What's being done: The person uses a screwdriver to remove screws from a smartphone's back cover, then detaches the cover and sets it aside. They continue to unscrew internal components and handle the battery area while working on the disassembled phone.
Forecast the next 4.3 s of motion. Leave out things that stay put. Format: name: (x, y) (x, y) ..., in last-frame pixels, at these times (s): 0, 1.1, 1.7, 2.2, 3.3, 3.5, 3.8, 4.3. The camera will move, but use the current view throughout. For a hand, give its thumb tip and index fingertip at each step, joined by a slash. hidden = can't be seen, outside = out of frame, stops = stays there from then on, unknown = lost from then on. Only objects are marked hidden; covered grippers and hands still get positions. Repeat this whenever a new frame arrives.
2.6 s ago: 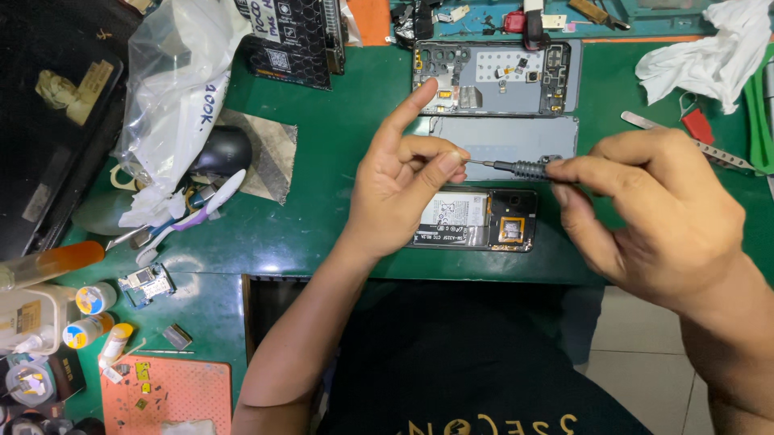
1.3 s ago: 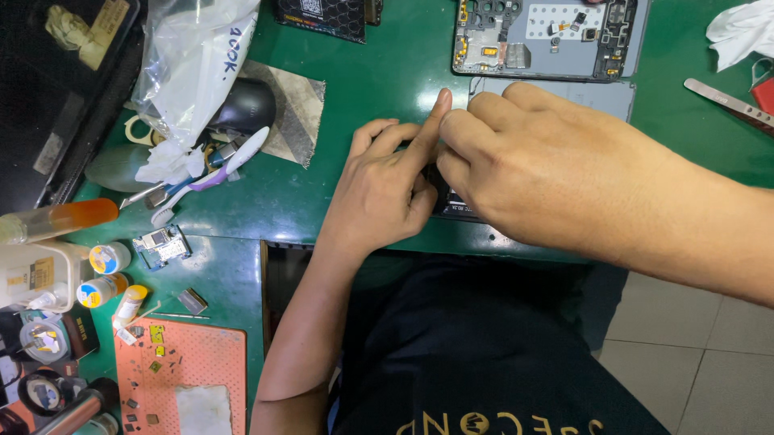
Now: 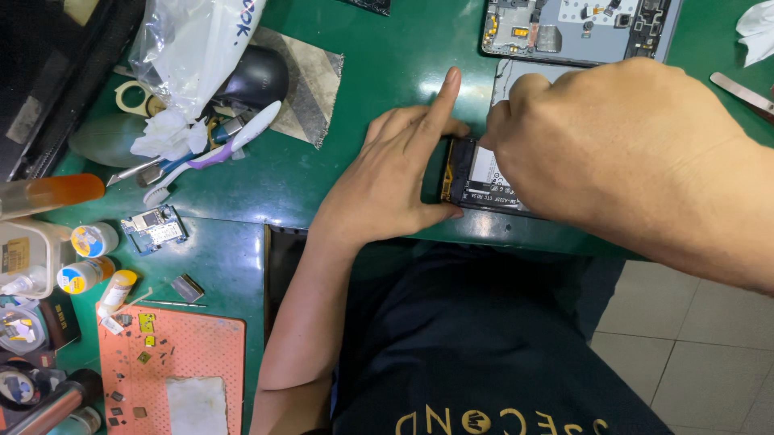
black precision screwdriver: hidden (665, 152) (659, 155) (679, 120) (703, 84) (706, 87) (706, 90) (712, 91)
gray-blue phone back cover: (550, 75) (550, 75) (578, 105) (592, 115) (608, 76) (611, 76) stops
left hand: (459, 224)/(451, 80) (505, 115)/(490, 71) (521, 101)/(501, 63) (526, 78)/(516, 70) (535, 101)/(532, 36) (523, 71)/(518, 72) (540, 85)/(521, 72) (516, 73)/(522, 59)
right hand: (574, 132)/(561, 146) (653, 162)/(669, 110) (634, 165)/(664, 104) (655, 128)/(670, 90) (681, 87)/(709, 76) (682, 88)/(708, 80) (686, 88)/(707, 85) (699, 87)/(714, 85)

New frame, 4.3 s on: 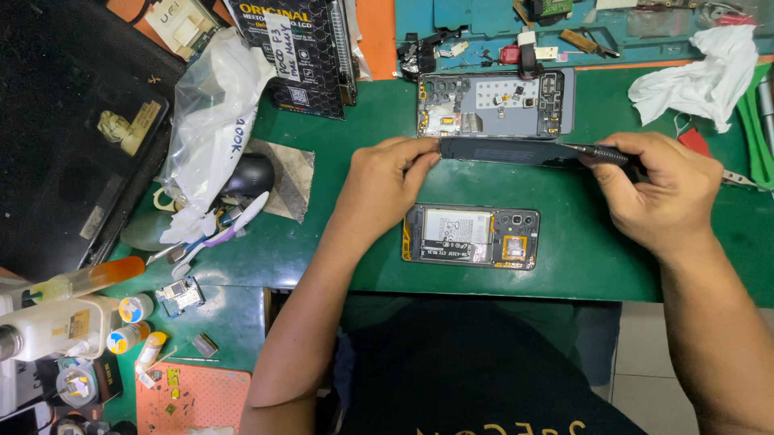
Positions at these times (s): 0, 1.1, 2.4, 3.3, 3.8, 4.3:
black precision screwdriver: (603, 152) (607, 150) (664, 140) (484, 130) (544, 167) (538, 160)
gray-blue phone back cover: (514, 151) (518, 148) (556, 117) (409, 154) (331, 172) (329, 188)
left hand: (435, 157)/(440, 146) (430, 161)/(441, 147) (522, 179)/(518, 178) (369, 167)/(375, 150) (316, 197)/(290, 175) (451, 198)/(449, 193)
right hand: (592, 150)/(604, 147) (598, 145)/(608, 147) (640, 135)/(653, 136) (476, 133)/(466, 122) (533, 180)/(539, 165) (535, 180)/(543, 154)

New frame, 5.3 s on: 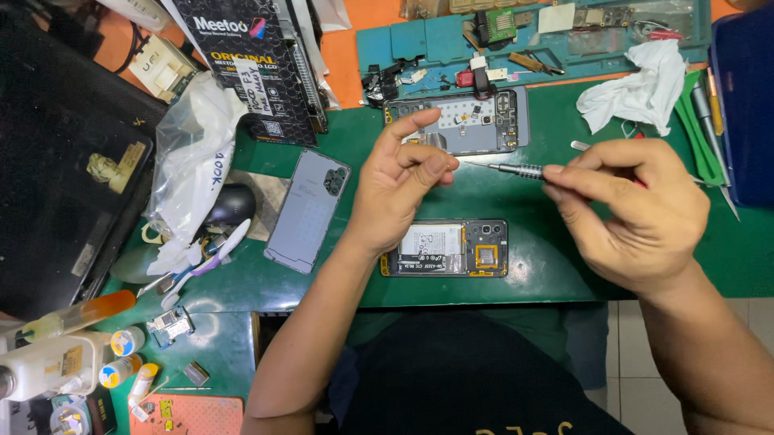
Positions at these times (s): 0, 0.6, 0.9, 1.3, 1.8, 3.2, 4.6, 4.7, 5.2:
black precision screwdriver: (536, 172) (526, 179) (555, 187) (581, 217) (551, 221) hidden hidden hidden (496, 199)
opened smartphone with white battery: (444, 248) (444, 248) (444, 248) (456, 239) (487, 213) (480, 213) (469, 219) stops
left hand: (441, 161)/(432, 116) (447, 167)/(431, 124) (470, 281)/(459, 166) (456, 271)/(460, 199) (493, 246)/(473, 174) (487, 246)/(469, 173) (399, 177)/(392, 182) (397, 179)/(390, 184) (410, 188)/(415, 188)
right hand: (549, 177)/(553, 172) (537, 181)/(541, 166) (570, 190)/(571, 178) (599, 226)/(600, 206) (572, 245)/(561, 222) (545, 192)/(518, 183) (570, 207)/(554, 207) (576, 208)/(566, 206) (512, 212)/(509, 185)

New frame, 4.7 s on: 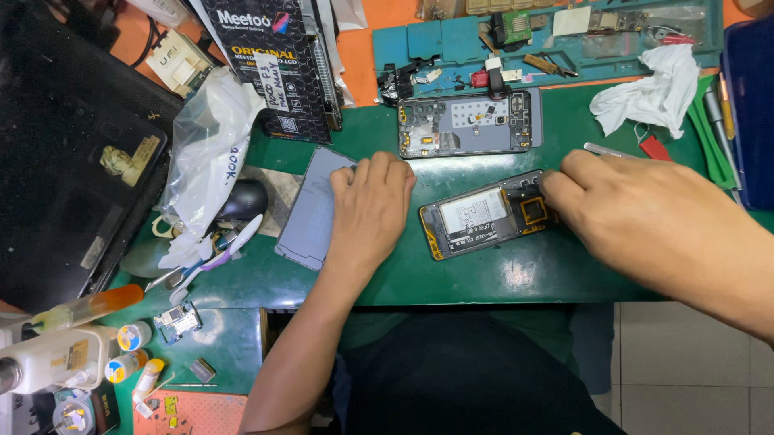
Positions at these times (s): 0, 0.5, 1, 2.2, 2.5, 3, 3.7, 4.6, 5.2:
black precision screwdriver: hidden (519, 193) (500, 196) (467, 199) (464, 222) (461, 250) hidden hidden hidden
left hand: (411, 175)/(404, 180) (427, 184)/(431, 184) (425, 189)/(434, 189) (416, 194)/(428, 193) (424, 217)/(417, 166) (433, 270)/(427, 195) (389, 231)/(392, 203) (406, 181)/(401, 188) (398, 184)/(394, 176)
right hand: (593, 205)/(583, 203) (535, 206)/(532, 179) (516, 209)/(513, 185) (490, 216)/(479, 191) (497, 249)/(486, 222) (485, 277)/(472, 266) (481, 263)/(480, 269) (474, 269)/(478, 273) (472, 272)/(474, 276)

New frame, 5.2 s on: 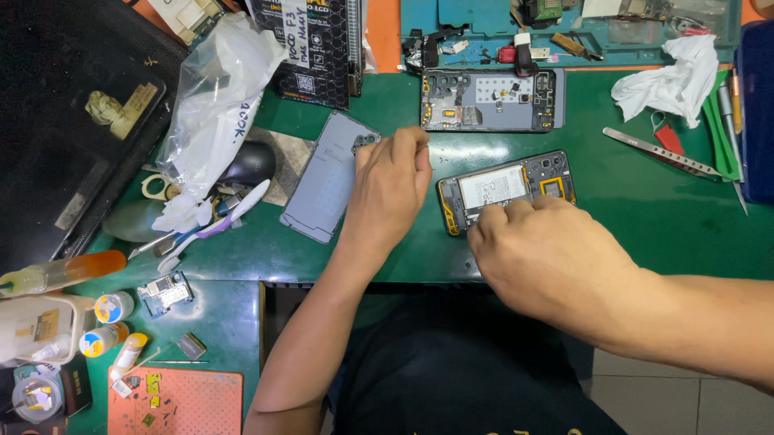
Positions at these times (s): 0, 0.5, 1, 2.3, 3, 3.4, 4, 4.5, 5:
black precision screwdriver: hidden hidden (511, 211) (486, 226) hidden hidden hidden hidden (493, 195)
left hand: (426, 154)/(424, 145) (447, 185)/(422, 139) (450, 190)/(434, 137) (430, 178)/(433, 158) (436, 174)/(432, 170) (438, 171)/(429, 172) (442, 165)/(446, 164) (424, 163)/(434, 186) (438, 165)/(443, 180)
right hand: (501, 246)/(501, 250) (499, 235)/(477, 218) (533, 222)/(534, 206) (509, 244)/(497, 236) (496, 245)/(476, 230) (485, 244)/(489, 249) (475, 248)/(476, 250) (495, 243)/(498, 250) (523, 199)/(526, 200)

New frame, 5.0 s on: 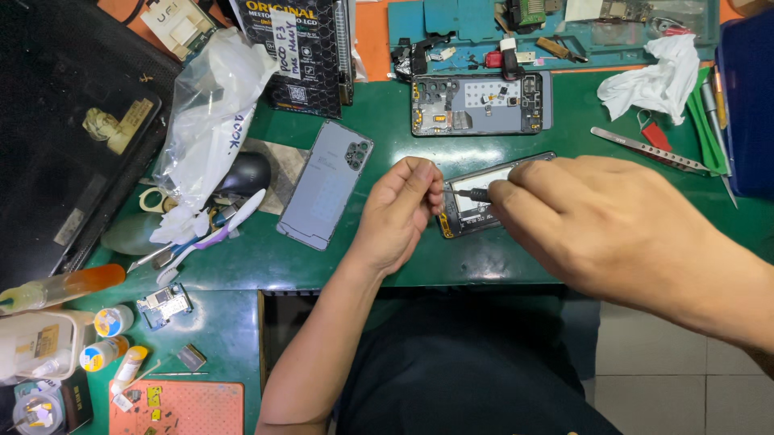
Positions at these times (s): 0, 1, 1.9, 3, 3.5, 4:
black precision screwdriver: (480, 195) (489, 184) hidden hidden hidden (474, 177)
left hand: (428, 168)/(434, 182) (437, 176)/(443, 182) (429, 164)/(423, 165) (420, 159)/(420, 155) (413, 152)/(417, 167) (412, 155)/(421, 164)
right hand: (509, 198)/(512, 199) (501, 192)/(525, 183) (496, 223)/(487, 228) (470, 230)/(468, 230) (485, 222)/(486, 236) (497, 187)/(500, 176)

